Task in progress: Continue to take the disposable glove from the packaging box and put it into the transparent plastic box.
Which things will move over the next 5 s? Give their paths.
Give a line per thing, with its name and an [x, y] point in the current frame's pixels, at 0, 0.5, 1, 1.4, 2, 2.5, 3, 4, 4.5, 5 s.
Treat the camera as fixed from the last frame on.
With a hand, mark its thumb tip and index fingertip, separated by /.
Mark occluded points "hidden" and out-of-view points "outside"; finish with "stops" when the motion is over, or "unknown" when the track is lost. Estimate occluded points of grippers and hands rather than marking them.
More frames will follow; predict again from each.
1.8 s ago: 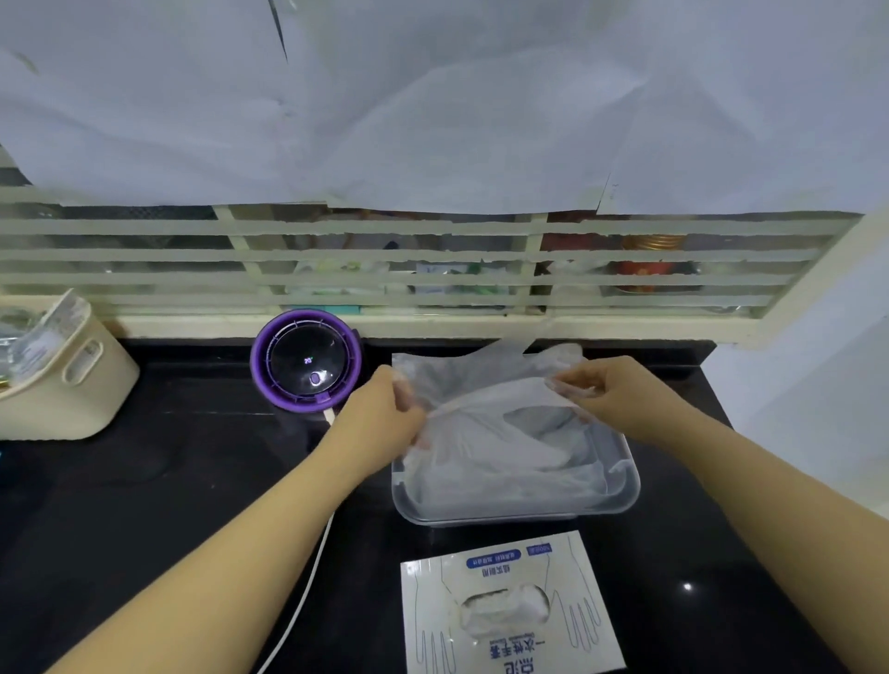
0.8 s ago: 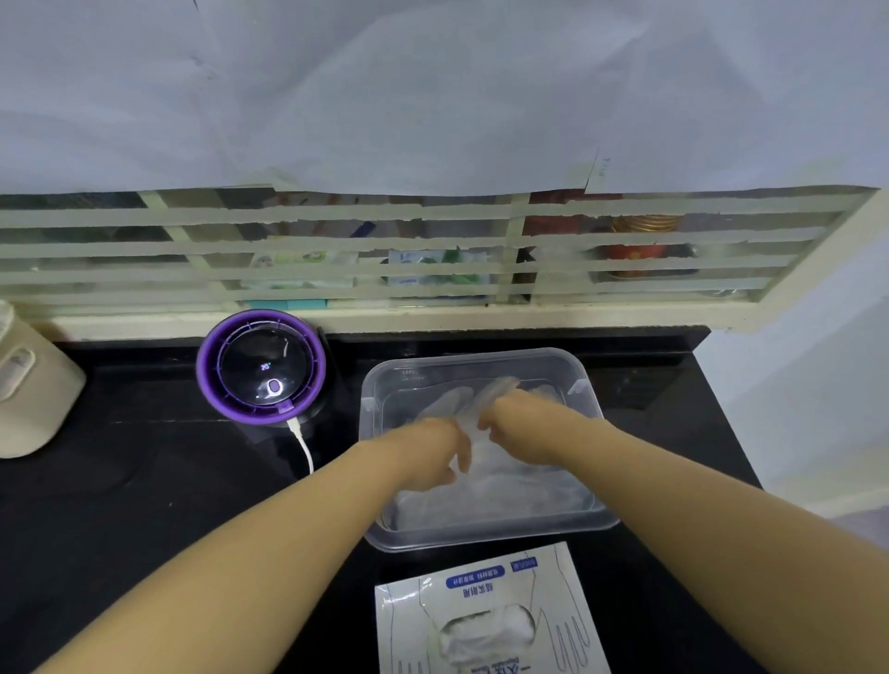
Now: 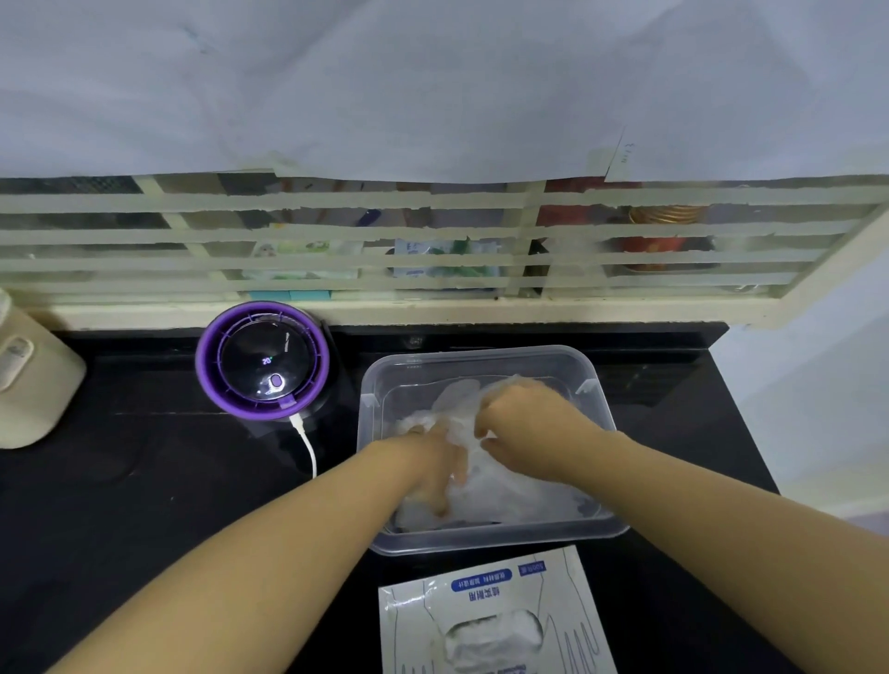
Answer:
clear disposable plastic glove: hidden hidden hidden hidden [475, 658] [468, 666] [496, 529] [450, 330] [456, 379] [497, 346]
left hand: [442, 508]/[461, 467] [430, 501]/[458, 408] [417, 470]/[444, 432] [464, 635]/[483, 601] outside/[482, 584] outside/[478, 582] outside/[484, 584] [371, 351]/[394, 330] [401, 356]/[425, 359] [429, 356]/[407, 285]
right hand: [484, 433]/[475, 432] [511, 499]/[493, 451] [491, 460]/[484, 438] [506, 645]/[481, 622] [495, 650]/[499, 645] [476, 669]/[473, 654] [530, 496]/[518, 480] [667, 296]/[534, 327] [527, 382]/[509, 350] [605, 335]/[560, 295]

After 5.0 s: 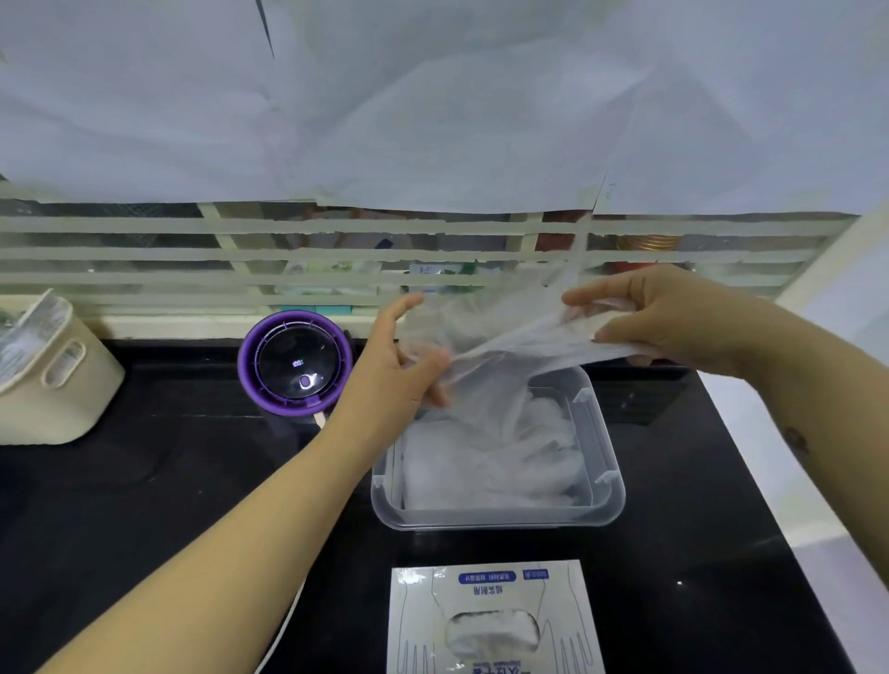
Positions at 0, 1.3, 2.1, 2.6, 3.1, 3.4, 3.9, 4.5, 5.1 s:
clear disposable plastic glove: [503, 345] [484, 442] [492, 445] [492, 445] [492, 445] [492, 445] [492, 445] [492, 445] hidden
clear disposable plastic glove: hidden hidden hidden hidden [474, 603] [463, 600] [469, 604] [494, 583] [464, 510]
left hand: [445, 352]/[427, 293] [441, 457]/[456, 429] [472, 548]/[482, 540] outside/[488, 577] outside/[491, 547] outside/[483, 537] outside/[487, 540] outside/[469, 537] outside/[486, 567]
right hand: [593, 334]/[555, 302] [503, 493]/[475, 419] [503, 605]/[474, 581] outside/[497, 668] [489, 595]/[489, 590] [467, 603]/[471, 608] [463, 599]/[462, 592] [509, 557]/[521, 520] [471, 471]/[466, 489]

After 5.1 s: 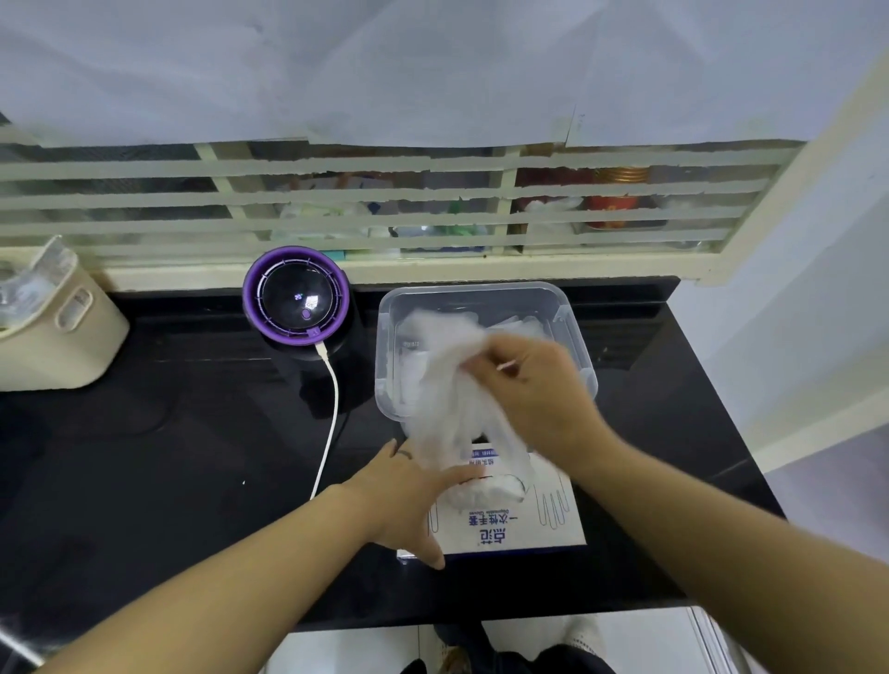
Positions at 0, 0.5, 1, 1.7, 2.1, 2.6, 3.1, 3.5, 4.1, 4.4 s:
clear disposable plastic glove: [456, 389] [477, 310] [472, 259] [476, 311] [493, 346] [486, 363] [482, 366] [477, 377] [481, 363] [481, 363]
left hand: [443, 561]/[478, 466] [434, 250]/[473, 301] [458, 211]/[461, 235] [413, 325]/[413, 326] [461, 345]/[483, 331] [462, 393]/[450, 376] [440, 422]/[445, 370] [435, 413]/[447, 362] [456, 370]/[461, 358] [463, 472]/[480, 458]
right hand: [460, 352]/[457, 369] [488, 278]/[487, 287] [488, 263]/[478, 218] [533, 301]/[524, 275] [516, 317]/[502, 304] [478, 320]/[469, 306] [510, 356]/[524, 330] [507, 407]/[505, 366] [510, 347]/[499, 340] [506, 490]/[493, 490]

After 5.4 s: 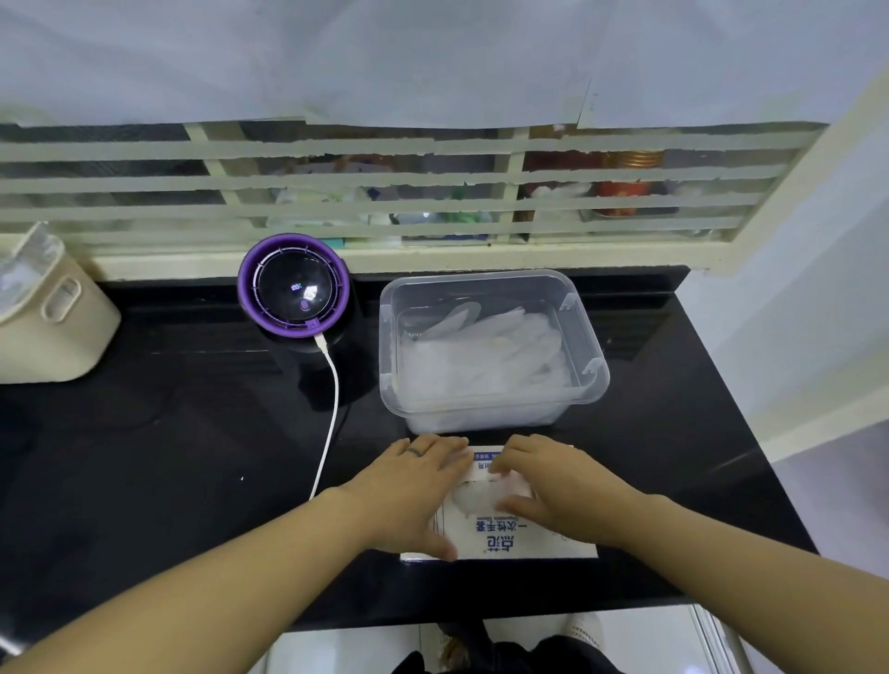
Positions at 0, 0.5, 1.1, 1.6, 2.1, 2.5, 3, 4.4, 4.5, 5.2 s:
clear disposable plastic glove: [482, 493] [474, 424] [454, 306] [464, 262] [468, 269] [490, 251] [507, 302] [479, 359] [476, 359] [472, 368]
left hand: [462, 547]/[480, 441] [450, 554]/[457, 447] [466, 289]/[476, 296] [472, 253]/[475, 261] [483, 264]/[472, 257] [457, 251]/[404, 181] [444, 276]/[438, 290] [428, 391]/[441, 342] [422, 385]/[440, 338] [418, 386]/[441, 344]
right hand: [489, 490]/[483, 471] [476, 372]/[480, 377] [488, 324]/[470, 312] [475, 281]/[472, 227] [462, 276]/[482, 249] [514, 259]/[524, 244] [503, 243]/[503, 157] [507, 404]/[490, 325] [505, 406]/[491, 327] [499, 394]/[495, 332]

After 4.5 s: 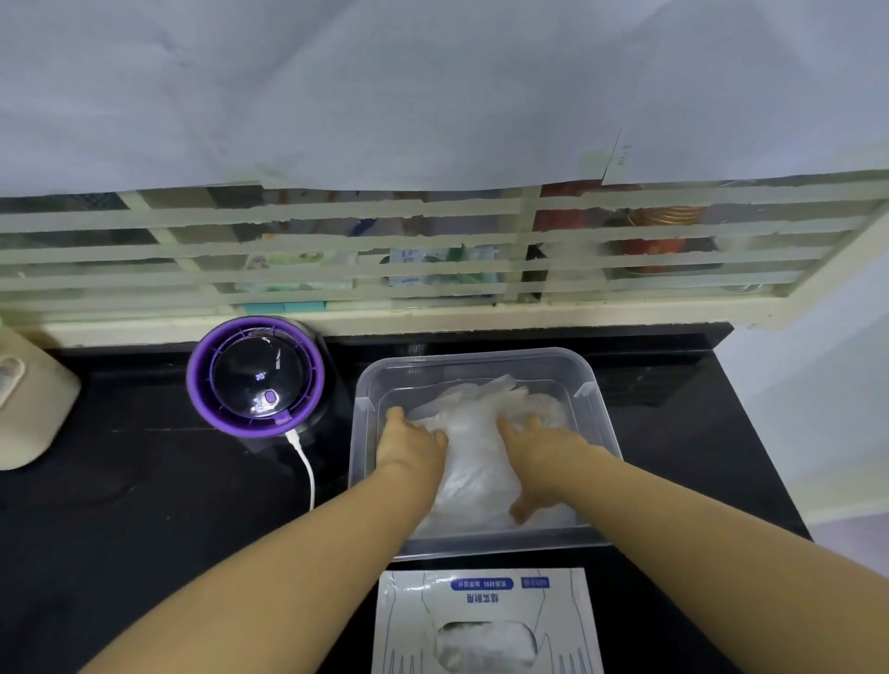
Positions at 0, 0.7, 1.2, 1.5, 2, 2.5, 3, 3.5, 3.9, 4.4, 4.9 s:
clear disposable plastic glove: [478, 447] [473, 455] [471, 479] [471, 479] [471, 479] [471, 479] [471, 479] [471, 479] [471, 479] [471, 479] hidden
clear disposable plastic glove: hidden hidden hidden hidden hidden [467, 658] [474, 647] [469, 653] [447, 660] outside [455, 555]
left hand: [413, 480]/[437, 416] [409, 479]/[438, 422] [428, 467]/[445, 443] [445, 630]/[463, 598] outside/[471, 629] outside/[471, 575] outside/[466, 568] outside/[464, 564] outside/[469, 580] outside/[457, 585] [452, 626]/[461, 528]
right hand: [512, 518]/[496, 408] [505, 494]/[501, 408] [487, 483]/[477, 459] [494, 660]/[466, 627] [464, 647]/[462, 633] [479, 628]/[476, 619] [485, 671]/[482, 615] [462, 663]/[459, 609] [432, 637]/[428, 616] [448, 592]/[456, 606] [506, 456]/[483, 442]

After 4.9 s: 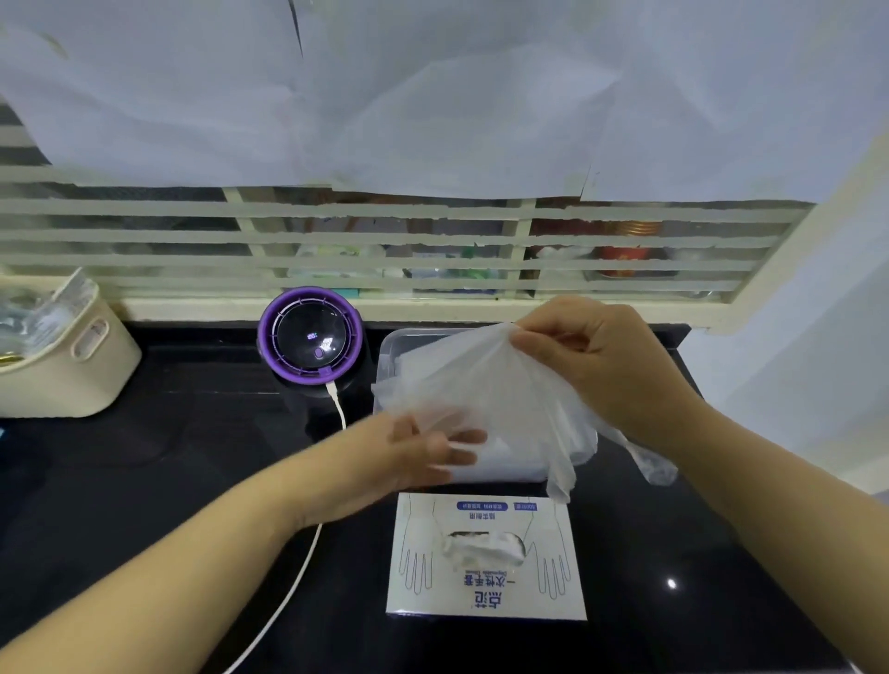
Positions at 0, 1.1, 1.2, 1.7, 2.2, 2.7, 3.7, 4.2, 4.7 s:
clear disposable plastic glove: [479, 396] [448, 308] [453, 304] [466, 307] [477, 371] [472, 405] [482, 420] hidden hidden
clear disposable plastic glove: [563, 424] [629, 380] [615, 394] [595, 369] [560, 418] [530, 418] [548, 340] [498, 356] [478, 386]
left hand: [474, 449]/[476, 419] [428, 297]/[453, 292] [429, 287]/[456, 279] [414, 301]/[436, 298] [461, 385]/[480, 355] [446, 446]/[476, 409] [483, 288]/[529, 360] [468, 319]/[488, 329] [421, 386]/[433, 354]
right hand: [513, 336]/[498, 332] [517, 340]/[525, 378] [514, 348]/[502, 388] [515, 321]/[515, 332] [497, 382]/[507, 384] [481, 410]/[466, 370] [507, 293]/[497, 268] [496, 377]/[471, 327] [477, 441]/[460, 414]

